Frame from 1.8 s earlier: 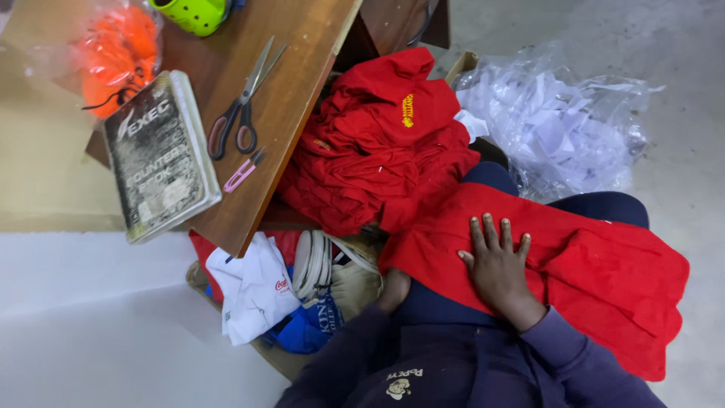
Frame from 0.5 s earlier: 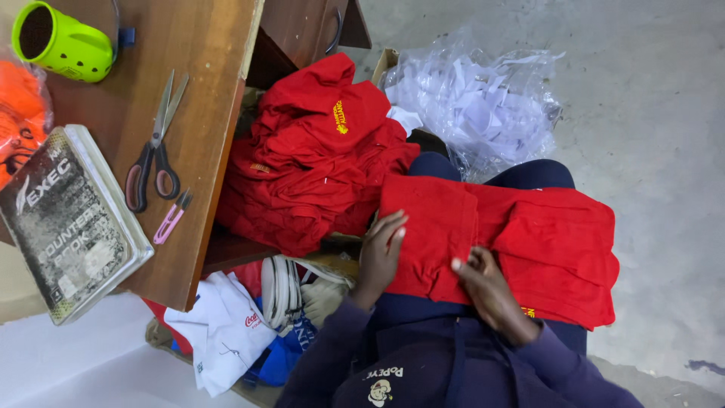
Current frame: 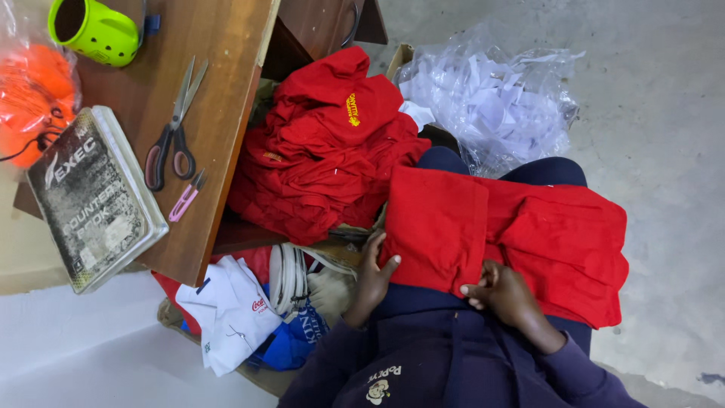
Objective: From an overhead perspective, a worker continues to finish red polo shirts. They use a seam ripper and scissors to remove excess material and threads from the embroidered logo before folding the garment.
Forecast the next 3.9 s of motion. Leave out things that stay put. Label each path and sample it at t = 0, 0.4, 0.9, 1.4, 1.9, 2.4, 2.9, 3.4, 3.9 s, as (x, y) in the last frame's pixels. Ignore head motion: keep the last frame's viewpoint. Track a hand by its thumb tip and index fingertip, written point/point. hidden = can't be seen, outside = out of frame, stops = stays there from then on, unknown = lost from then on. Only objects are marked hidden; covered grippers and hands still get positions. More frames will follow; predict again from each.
red polo shirt: (498, 244) (508, 241) (512, 247) (508, 238) (554, 237) (692, 257) (716, 255) (668, 239) (466, 234)
left hand: (397, 253)/(384, 231) (379, 246)/(378, 229) (408, 166)/(409, 160) (406, 166)/(406, 161) (416, 212)/(397, 172) (573, 213)/(535, 158) (647, 285)/(646, 233) (579, 253)/(586, 221) (383, 212)/(388, 204)
right hand: (464, 291)/(476, 282) (465, 299)/(483, 293) (475, 200)/(492, 198) (488, 200)/(497, 176) (438, 248)/(457, 207) (511, 276)/(491, 254) (627, 325)/(598, 314) (664, 274)/(646, 249) (495, 237)/(489, 219)

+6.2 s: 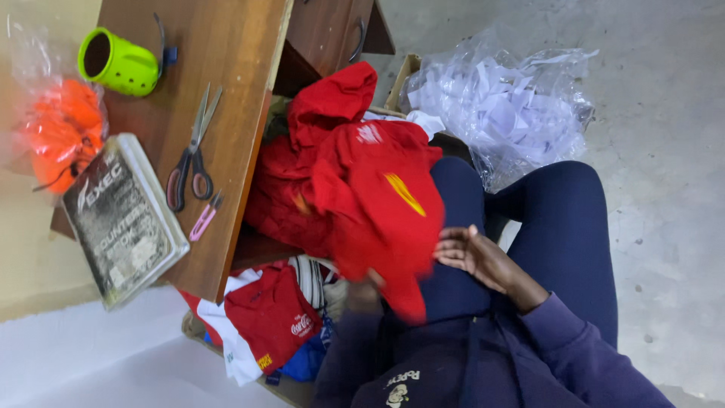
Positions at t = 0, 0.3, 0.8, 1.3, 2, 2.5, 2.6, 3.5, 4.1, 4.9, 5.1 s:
red polo shirt: (379, 204) (445, 230) (476, 241) (507, 243) (484, 231) stops
pink thread snips: (205, 216) (205, 216) (205, 216) (219, 209) (506, 322) (508, 319) (512, 317) (513, 314) (502, 309) (509, 312) (509, 314)
left hand: (373, 259)/(373, 246) (449, 294)/(449, 261) (402, 284)/(399, 287) (236, 223)/(213, 212) (504, 339)/(512, 308) (509, 333)/(511, 307) (513, 333)/(515, 305) (510, 327)/(515, 303) (498, 323)/(503, 301) (505, 326)/(510, 306) (503, 326)/(510, 307)
right hand: (469, 228)/(439, 237) (508, 236)/(509, 221) (544, 312)/(530, 286) (589, 319)/(594, 290) (548, 294)/(530, 278) (548, 292)/(534, 280) (547, 291)/(533, 281) (548, 288)/(533, 274) (547, 291)/(532, 275) (540, 296)/(528, 282) (541, 296)/(531, 280)

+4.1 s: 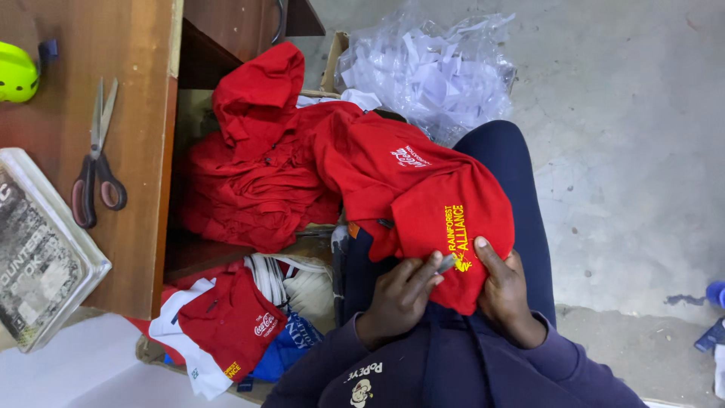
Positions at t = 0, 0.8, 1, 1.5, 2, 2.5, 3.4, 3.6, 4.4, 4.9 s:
left hand: (439, 279)/(439, 256) (446, 280)/(446, 260) (444, 280)/(445, 260) (443, 280)/(437, 257) (441, 281)/(437, 257) (441, 276)/(446, 254) (445, 283)/(450, 258) (446, 278)/(453, 256) (451, 278)/(445, 277) (414, 287)/(437, 283)
right hand: (479, 239)/(466, 228) (474, 245)/(463, 234) (475, 245)/(466, 232) (475, 250)/(465, 238) (474, 250)/(464, 240) (467, 251)/(461, 248) (474, 258)/(465, 246) (474, 258)/(465, 249) (489, 251)/(465, 261) (478, 260)/(472, 238)

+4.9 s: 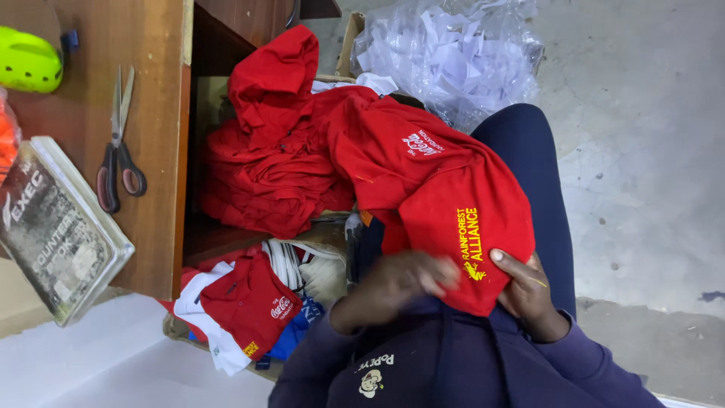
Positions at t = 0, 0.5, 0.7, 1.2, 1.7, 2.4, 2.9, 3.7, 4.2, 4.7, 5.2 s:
red polo shirt: (433, 185) (435, 182) (435, 182) (435, 184) (437, 184) (436, 185) (437, 185) (431, 188) (438, 186) (460, 182) (451, 178)
pink thread snips: (455, 265) (450, 266) (452, 273) (458, 274) (456, 276) (457, 277) (457, 274) hidden hidden (144, 215) (287, 194)
left hand: (425, 278)/(449, 274) (448, 277)/(453, 248) (450, 280)/(453, 260) (456, 281)/(463, 261) (452, 283)/(460, 263) (455, 282)/(467, 262) (451, 281)/(462, 262) (448, 279)/(468, 278) (387, 223)/(389, 198) (155, 223)/(134, 212) (283, 190)/(283, 183)
right hand: (495, 250)/(488, 228) (480, 238)/(481, 225) (480, 237)/(478, 229) (482, 238)/(476, 226) (479, 240)/(479, 226) (478, 241)/(478, 229) (477, 243)/(478, 235) (476, 282)/(467, 243) (484, 277)/(478, 232) (554, 189)/(548, 195) (482, 224)/(489, 201)

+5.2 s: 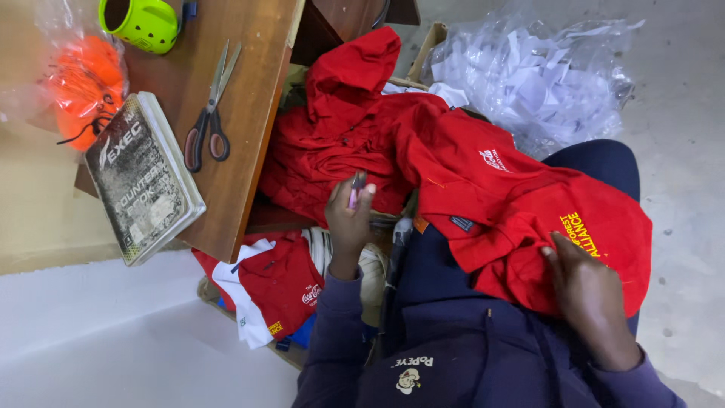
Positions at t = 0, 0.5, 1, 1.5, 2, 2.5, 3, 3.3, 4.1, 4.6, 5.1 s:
red polo shirt: (515, 204) (521, 213) (520, 201) (477, 157) stops
red polo shirt: (334, 164) (334, 164) (348, 168) (340, 164) (557, 224) (579, 237) (568, 228) (576, 243) (582, 253) (609, 270) (606, 267)
pink thread snips: (356, 190) (370, 174) (320, 135) (360, 161) (459, 225) (470, 213) (484, 268) hidden hidden hidden hidden
left hand: (354, 186)/(353, 180) (381, 175)/(372, 167) (317, 138)/(318, 143) (376, 219)/(378, 214) (487, 266)/(493, 258) (493, 230)/(471, 186) (497, 274)/(497, 268) (549, 367)/(542, 367) (513, 233)/(510, 223) (540, 295)/(529, 291) (502, 284)/(501, 247)
right hand: (546, 256)/(557, 234) (520, 260)/(528, 236) (537, 265)/(538, 247) (438, 243)/(441, 199) (464, 228)/(480, 173) (608, 265)/(615, 218) (572, 313)/(539, 316) (608, 241)/(602, 233) (617, 264)/(594, 279) (608, 253)/(586, 244) (560, 279)/(569, 255)

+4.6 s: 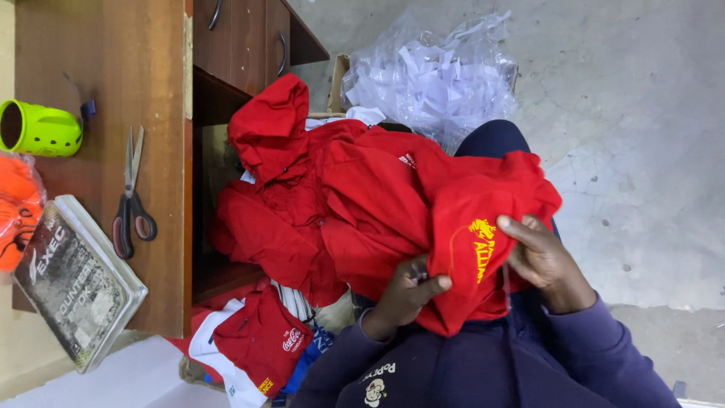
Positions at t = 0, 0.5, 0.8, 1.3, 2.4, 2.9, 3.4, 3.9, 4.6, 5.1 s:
pink thread snips: hidden hidden (448, 274) (446, 273) (438, 263) (441, 262) stops
left hand: (456, 273)/(447, 273) (412, 275)/(407, 242) (449, 284)/(445, 258) (446, 281)/(441, 256) (438, 269)/(433, 251) (442, 270)/(437, 252) (440, 271)/(437, 254) (435, 266)/(438, 247) (445, 275)/(446, 252) (439, 270)/(444, 255)
right hand: (503, 218)/(486, 216) (471, 254)/(474, 230) (477, 254)/(476, 229) (477, 256)/(474, 233) (473, 255)/(461, 233) (472, 254)/(470, 235) (472, 261)/(469, 246) (470, 262)/(466, 252) (487, 249)/(479, 243) (495, 248)/(485, 240)

